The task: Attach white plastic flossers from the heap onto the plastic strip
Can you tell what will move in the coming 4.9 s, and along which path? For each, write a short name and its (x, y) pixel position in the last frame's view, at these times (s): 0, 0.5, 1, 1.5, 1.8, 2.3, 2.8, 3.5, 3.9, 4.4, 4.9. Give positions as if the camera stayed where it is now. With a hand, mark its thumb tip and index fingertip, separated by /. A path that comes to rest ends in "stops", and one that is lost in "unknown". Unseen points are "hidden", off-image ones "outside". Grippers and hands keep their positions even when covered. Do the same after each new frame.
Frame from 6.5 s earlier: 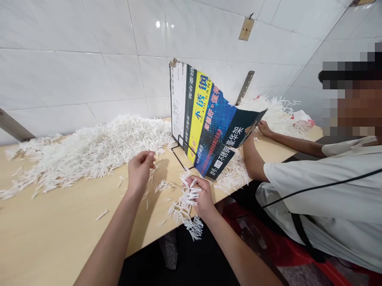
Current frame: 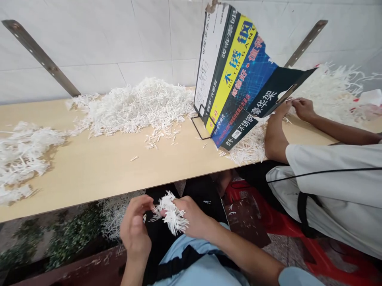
white plastic strip with flosser clusters: (171, 213) (171, 144) (169, 137) (179, 128) (179, 126) (178, 126) (172, 130) (172, 133) (172, 135) (169, 133) (174, 129)
left hand: (137, 213)/(149, 200) (171, 132)/(170, 142) (166, 120)/(168, 136) (195, 177)/(197, 175) (206, 206)/(209, 208) (207, 206)/(207, 207) (162, 134)/(163, 130) (168, 132)/(169, 127) (165, 133)/(171, 131) (123, 125)/(129, 126) (167, 135)/(165, 135)
right hand: (169, 216)/(169, 224) (172, 149)/(174, 148) (167, 137)/(175, 142) (171, 124)/(180, 132) (171, 124)/(180, 131) (170, 125)/(178, 133) (169, 129)/(174, 134) (169, 135)/(166, 138) (169, 137)/(170, 142) (168, 132)/(173, 139) (170, 126)/(174, 134)

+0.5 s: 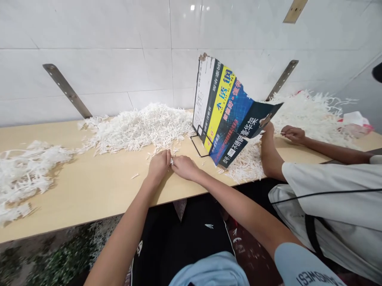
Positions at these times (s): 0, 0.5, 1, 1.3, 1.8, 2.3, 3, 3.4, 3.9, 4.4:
white plastic strip with flosser clusters: (172, 161) (170, 154) (180, 146) (179, 145) (178, 145) (173, 148) (173, 151) (173, 152) (171, 151) (175, 147)
left hand: (172, 150)/(171, 159) (168, 139)/(169, 153) (194, 195)/(196, 193) (207, 229)/(210, 232) (207, 227)/(208, 229) (164, 152)/(165, 148) (169, 150)/(170, 146) (166, 151)/(172, 149) (129, 143)/(134, 144) (168, 153)/(167, 152)
right hand: (173, 166)/(175, 166) (168, 154)/(175, 160) (173, 143)/(181, 150) (172, 143)/(181, 149) (171, 144)/(179, 151) (170, 147)/(174, 152) (170, 153)/(167, 155) (170, 155)/(170, 160) (169, 149)/(174, 156) (171, 144)/(175, 152)

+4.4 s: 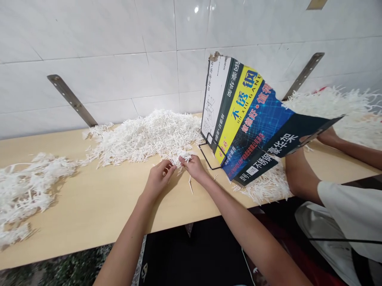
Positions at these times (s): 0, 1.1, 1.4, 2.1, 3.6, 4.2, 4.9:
white plastic strip with flosser clusters: (181, 160) (180, 161) (179, 163) (178, 163) (177, 163) (171, 169) (167, 173)
left hand: (175, 167)/(173, 166) (179, 164)/(178, 165) (172, 164)/(171, 164) (174, 165)/(178, 166) (177, 165)/(173, 153) (162, 164)/(168, 163) (154, 161)/(159, 169)
right hand: (177, 157)/(182, 164) (177, 163)/(177, 169) (175, 160)/(181, 168) (174, 164)/(177, 170) (179, 165)/(177, 169) (166, 170)/(165, 174) (166, 174)/(162, 175)

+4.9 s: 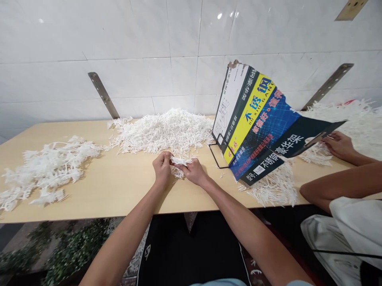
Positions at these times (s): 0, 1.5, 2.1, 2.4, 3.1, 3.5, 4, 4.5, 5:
white plastic strip with flosser clusters: (179, 164) (187, 160) (196, 165) (187, 159) (187, 157) (188, 157) (190, 154) (187, 151) (188, 158)
left hand: (169, 151)/(172, 160) (181, 156)/(185, 155) (190, 169)/(194, 169) (174, 154)/(175, 143) (180, 147)/(182, 149) (173, 142)/(174, 143) (186, 147)/(188, 139) (187, 149)/(184, 151) (185, 148)/(187, 142)
right hand: (178, 165)/(174, 165) (183, 161)/(179, 163) (182, 155)/(185, 162) (186, 155)/(189, 160) (182, 157)/(188, 161) (183, 157)/(192, 163) (184, 155)/(190, 161) (185, 153)/(187, 158) (184, 160)/(186, 164)

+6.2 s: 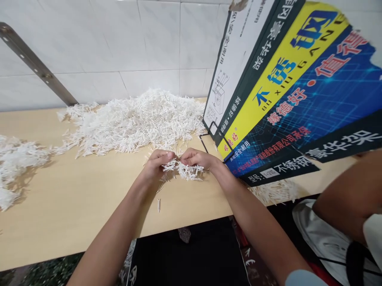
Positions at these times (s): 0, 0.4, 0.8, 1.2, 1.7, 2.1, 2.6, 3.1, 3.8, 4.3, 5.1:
white plastic strip with flosser clusters: (182, 168) (181, 159) (183, 162) (178, 162) (185, 160) (184, 161) (179, 168) (179, 166) (180, 169) (180, 170) (182, 162)
left hand: (175, 153)/(162, 166) (166, 145)/(170, 142) (173, 154)/(177, 147) (163, 150)/(168, 152) (139, 140)/(137, 132) (171, 153)/(178, 149) (173, 160)/(179, 157) (170, 157)/(173, 157) (118, 138)/(124, 138) (167, 166)/(184, 152) (161, 146)/(149, 120)
right hand: (180, 163)/(192, 166) (179, 156)/(191, 161) (177, 155)/(190, 161) (175, 158)/(189, 161) (182, 155)/(194, 159) (178, 157)/(188, 163) (171, 163)/(187, 165) (172, 161)/(189, 162) (174, 166)/(191, 164) (173, 164)/(186, 168) (177, 157)/(190, 162)

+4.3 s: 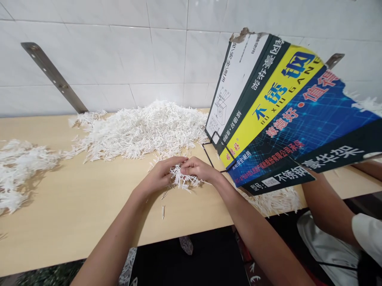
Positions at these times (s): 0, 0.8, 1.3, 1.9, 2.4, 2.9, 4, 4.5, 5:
white plastic strip with flosser clusters: (183, 177) (186, 170) (184, 175) (182, 172) (180, 166) (183, 169) (186, 165) stops
left hand: (170, 174)/(187, 160) (166, 154)/(157, 130) (177, 164)/(168, 174) (175, 161)/(168, 172) (170, 154)/(174, 156) (126, 144)/(129, 147) (180, 162)/(179, 164) (139, 147)/(136, 143) (181, 163)/(176, 171)
right hand: (177, 172)/(189, 176) (181, 165)/(193, 170) (179, 168)/(193, 171) (179, 167)/(193, 171) (180, 163)/(185, 172) (181, 165)/(189, 173) (182, 160)/(187, 170) (184, 158)/(188, 167) (183, 158)/(185, 167)

